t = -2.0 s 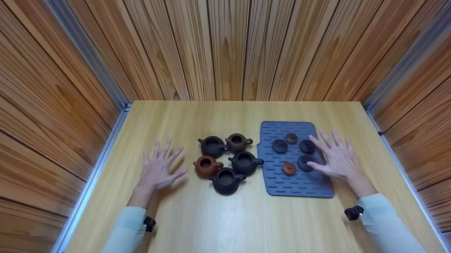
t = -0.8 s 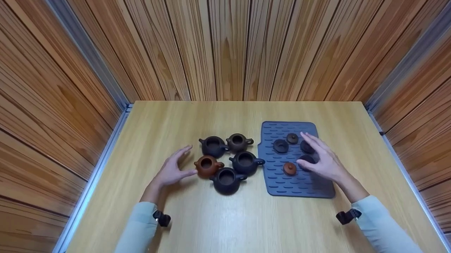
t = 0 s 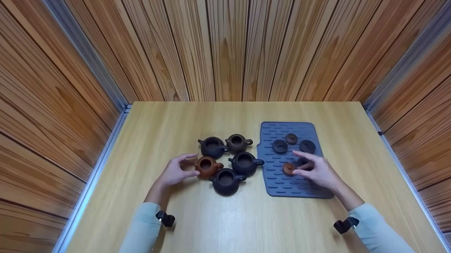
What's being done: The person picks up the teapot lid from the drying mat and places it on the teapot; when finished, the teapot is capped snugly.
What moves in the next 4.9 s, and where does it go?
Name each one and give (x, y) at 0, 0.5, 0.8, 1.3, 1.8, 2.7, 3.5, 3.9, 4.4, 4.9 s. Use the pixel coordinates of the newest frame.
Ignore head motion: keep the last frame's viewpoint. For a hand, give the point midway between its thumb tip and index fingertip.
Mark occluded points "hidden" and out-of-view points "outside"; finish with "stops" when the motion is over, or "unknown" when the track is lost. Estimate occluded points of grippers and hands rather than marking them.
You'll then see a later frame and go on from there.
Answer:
reddish-brown clay teapot lid: (289, 169) (289, 169) (288, 169) (288, 169) (287, 170) (285, 167) (275, 161) (265, 156) (253, 154) (237, 156)
right hand: (296, 163) (293, 167) (290, 170) (290, 170) (290, 170) (288, 167) (278, 160) (269, 155) (256, 153) (240, 155)

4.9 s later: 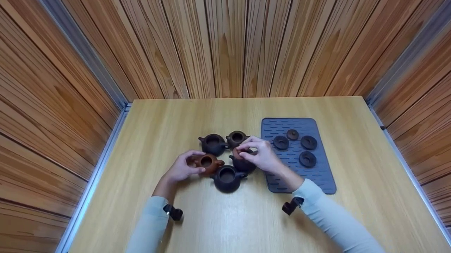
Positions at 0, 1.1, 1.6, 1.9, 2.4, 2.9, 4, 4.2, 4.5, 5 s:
reddish-brown clay teapot lid: (238, 153) (211, 152) (206, 159) stops
left hand: (208, 162) (207, 162) (208, 162) (207, 162) (208, 162) (208, 162) (203, 148) (206, 143) (210, 141) (214, 142)
right hand: (241, 152) (213, 151) (209, 157) (208, 159) (209, 160) (209, 161) (213, 164) (213, 167) (214, 168) (219, 165)

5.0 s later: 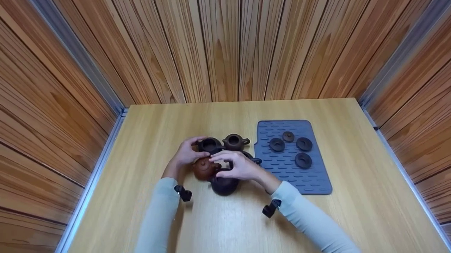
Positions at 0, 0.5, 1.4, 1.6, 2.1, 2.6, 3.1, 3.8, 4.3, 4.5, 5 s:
right hand: (216, 168) (230, 161) (265, 148) (271, 146) (277, 142) (278, 142) (277, 145) (276, 147) (276, 147) (276, 146) (275, 143)

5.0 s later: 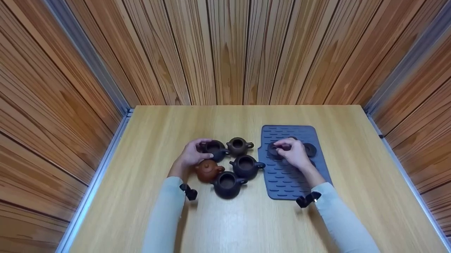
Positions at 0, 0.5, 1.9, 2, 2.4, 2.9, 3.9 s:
dark clay teapot lid: (274, 149) (270, 144) (239, 137) (236, 137) (227, 137) (217, 139) (213, 145)
right hand: (279, 147) (274, 143) (243, 136) (241, 136) (231, 137) (221, 139) (216, 145)

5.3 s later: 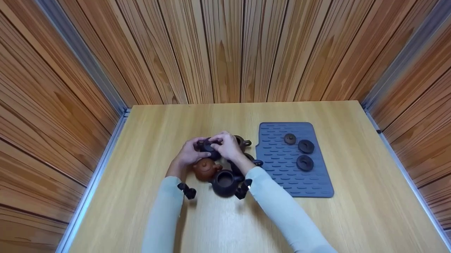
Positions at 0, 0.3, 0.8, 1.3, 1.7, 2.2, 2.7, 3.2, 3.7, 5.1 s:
left hand: (212, 146) (212, 146) (212, 146) (212, 146) (212, 146) (213, 146) (213, 146) (222, 141) (230, 139) (238, 143)
right hand: (213, 144) (214, 145) (215, 146) (215, 146) (217, 145) (224, 144) (235, 142) (250, 138) (264, 138) (285, 135)

